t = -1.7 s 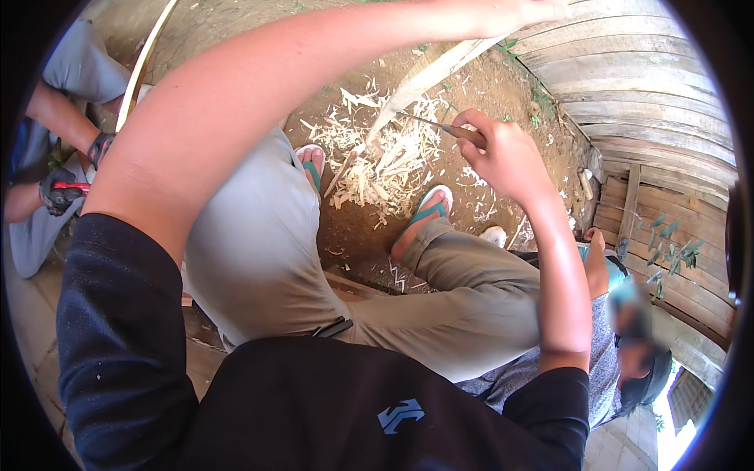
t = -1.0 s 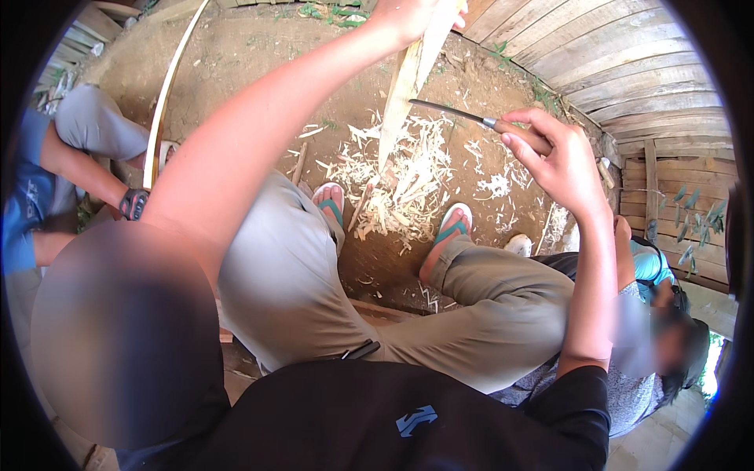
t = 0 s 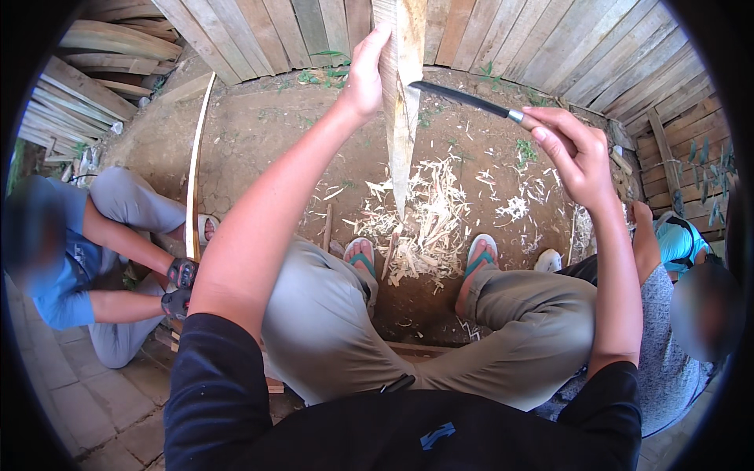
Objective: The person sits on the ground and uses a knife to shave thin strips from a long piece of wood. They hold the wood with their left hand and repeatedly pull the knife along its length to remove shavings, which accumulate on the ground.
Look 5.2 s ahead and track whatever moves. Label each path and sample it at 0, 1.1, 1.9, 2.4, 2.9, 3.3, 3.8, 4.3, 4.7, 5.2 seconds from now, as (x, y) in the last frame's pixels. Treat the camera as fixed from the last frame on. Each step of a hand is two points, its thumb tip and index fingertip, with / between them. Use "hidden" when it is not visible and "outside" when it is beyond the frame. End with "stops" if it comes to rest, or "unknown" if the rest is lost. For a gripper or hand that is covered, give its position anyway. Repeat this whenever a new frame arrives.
long tapered wooden stave: (403, 85) (404, 88) (394, 87) (394, 88) (384, 86) (387, 87) (385, 86) (382, 84) (394, 82) (412, 91)
knife with wooden handle: (501, 111) (502, 101) (471, 119) (471, 126) (473, 129) (469, 129) (467, 134) (472, 130) (461, 133) (476, 115)
left hand: (374, 22)/(411, 26) (385, 25)/(414, 27) (366, 23)/(397, 29) (367, 24)/(397, 30) (354, 20)/(381, 20) (360, 19)/(386, 18) (355, 20)/(387, 23) outside/(384, 9) outside/(409, 5) outside
right hand: (538, 129)/(527, 111) (537, 123)/(531, 104) (493, 146)/(496, 128) (493, 153)/(497, 135) (498, 150)/(496, 128) (496, 152)/(491, 132) (494, 153)/(489, 134) (505, 141)/(497, 122) (498, 142)/(489, 127) (508, 126)/(497, 113)

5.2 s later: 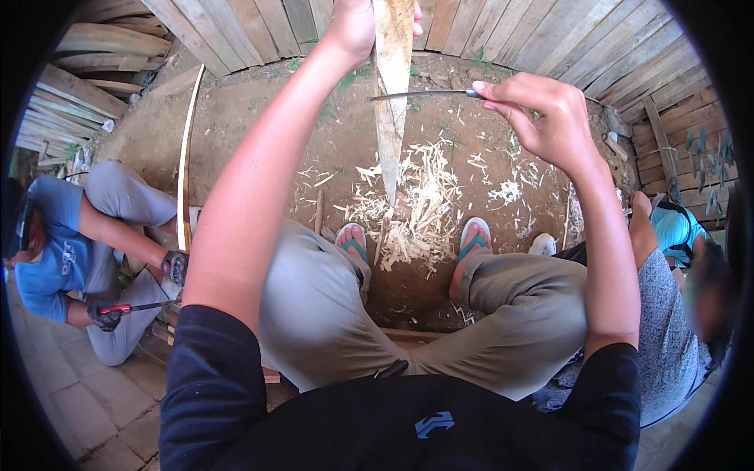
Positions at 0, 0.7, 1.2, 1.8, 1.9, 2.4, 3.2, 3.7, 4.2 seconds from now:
long tapered wooden stave: (394, 71) (379, 70) (379, 74) (397, 72) (404, 71) (412, 74) (409, 90) (392, 93) (394, 90)
knife with wooden handle: (459, 92) (444, 83) (419, 86) (433, 88) (403, 115) (461, 98) (454, 107) (417, 105) (448, 112)
right hand: (493, 102)/(481, 89) (479, 93)/(466, 82) (452, 94)/(438, 84) (463, 94)/(451, 84) (441, 119)/(426, 114) (495, 107)/(484, 95) (485, 113)/(475, 104) (443, 113)/(432, 107) (474, 118)/(464, 108)

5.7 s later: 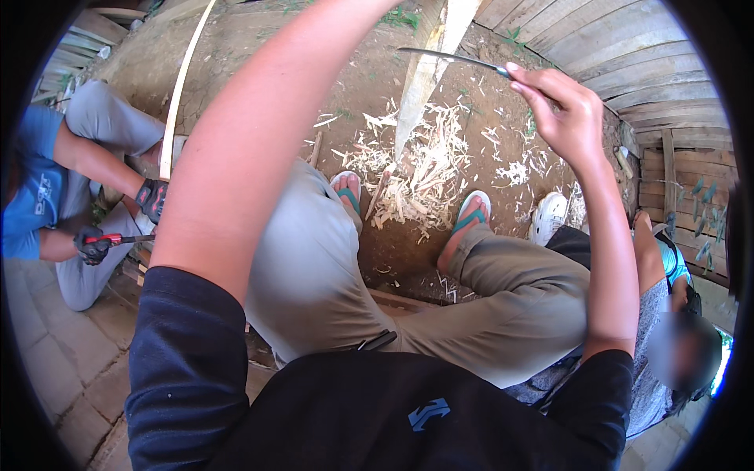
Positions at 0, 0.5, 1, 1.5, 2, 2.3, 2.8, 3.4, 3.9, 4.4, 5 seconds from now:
long tapered wooden stave: (434, 57) (435, 54) (429, 55) (439, 57) (437, 50) (445, 43) (441, 48) (430, 48) (419, 52) (424, 51) (416, 58)
knife with wooden handle: (491, 67) (483, 75) (505, 50) (496, 53) (430, 83) (480, 62) (435, 98) (441, 104) (451, 70) (469, 59) (460, 88)
right hand: (516, 82)/(509, 69) (512, 89)/(503, 76) (530, 70)/(525, 57) (524, 71)/(519, 58) (459, 97)/(450, 90) (507, 82)/(501, 68) (465, 107)/(452, 100) (463, 115)/(447, 105) (474, 89)/(469, 79) (491, 82)/(479, 68) (486, 101)/(475, 90)

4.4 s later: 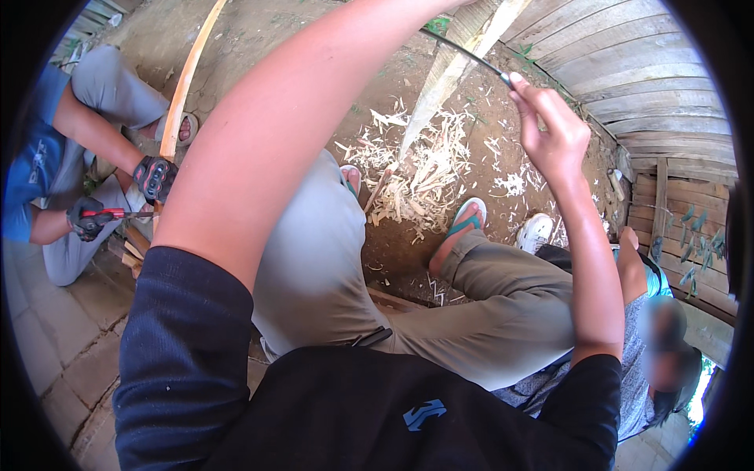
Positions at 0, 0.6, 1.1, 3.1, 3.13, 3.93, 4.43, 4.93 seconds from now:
long tapered wooden stave: (454, 57) (445, 62) (456, 64) (464, 43) (462, 43) (467, 24) (466, 3) outside
knife with wooden handle: (495, 71) (478, 97) (476, 93) (448, 86) (448, 84) (455, 89) (457, 85) (459, 81)
right hand: (512, 96)/(504, 81) (502, 112)/(492, 100) (494, 112)/(488, 99) (476, 105)/(461, 93) (473, 105)/(461, 93) (474, 111)/(464, 101) (477, 107)/(467, 96) (485, 110)/(474, 99)

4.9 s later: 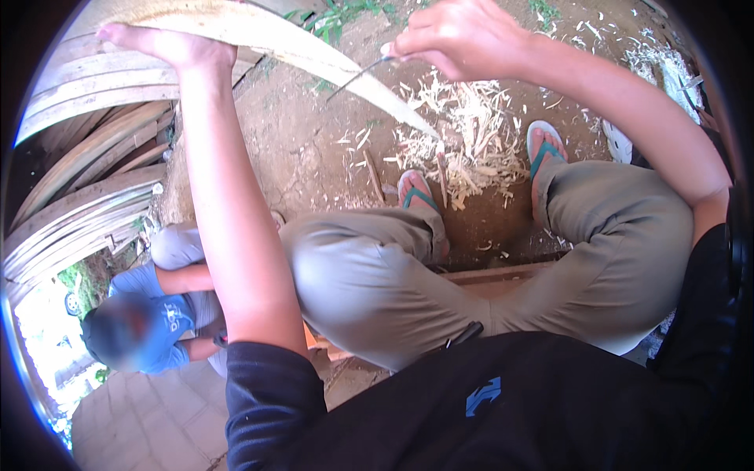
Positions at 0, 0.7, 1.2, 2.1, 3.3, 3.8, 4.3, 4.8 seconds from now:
long tapered wooden stave: (269, 35) (268, 40) (269, 38) (265, 44) (266, 39) (276, 23) (264, 39) (243, 45)
knife with wooden handle: (377, 62) (377, 66) (394, 72) (400, 72) (387, 73) (407, 84) (396, 70) (420, 24)
left hand: (116, 44)/outside (100, 63)/(181, 1) (100, 49)/outside (101, 75)/(189, 3) (95, 67)/outside (90, 52)/outside (100, 59)/outside (132, 33)/(167, 19)
right hand: (428, 59)/(407, 61) (420, 59)/(400, 62) (444, 78)/(425, 73) (438, 68)/(420, 63) (427, 71)/(414, 68) (429, 76)/(415, 73) (435, 75)/(419, 75) (433, 17)/(431, 21)

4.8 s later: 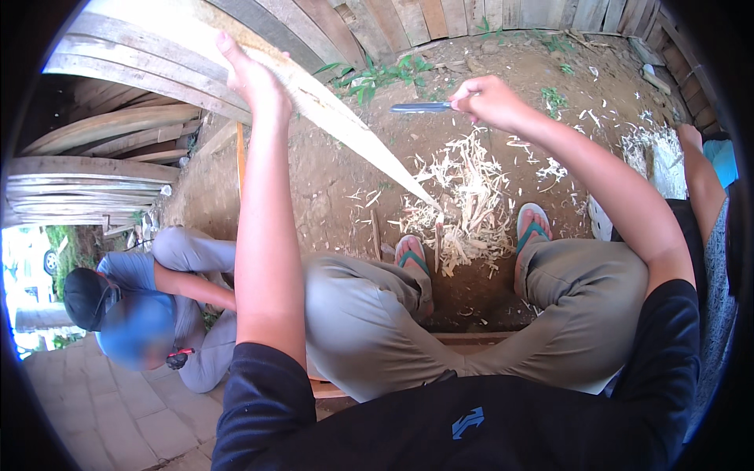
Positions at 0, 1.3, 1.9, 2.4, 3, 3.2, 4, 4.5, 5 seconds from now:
long tapered wooden stave: (300, 89) (291, 101) (283, 102) (289, 99) (296, 93) (296, 93) (305, 93) (315, 94) (330, 106)
knife with wooden handle: (443, 107) (384, 196) (386, 166) (387, 160) (389, 151) (391, 151) (399, 147) (443, 110) (477, 82)
left hand: (219, 37)/(242, 37) (178, 75)/(248, 57) (178, 82)/(245, 63) (177, 78)/(247, 58) (196, 53)/(223, 35) (197, 51)/(223, 34) (209, 39)/(225, 29) (201, 50)/(268, 32) (231, 59)/(301, 46)
right hand: (455, 103)/(452, 105) (399, 232)/(399, 209) (396, 199)/(395, 177) (404, 192)/(400, 171) (404, 183)/(401, 166) (404, 179)/(400, 162) (411, 166)/(400, 152) (450, 154)/(446, 138) (488, 82)/(494, 80)

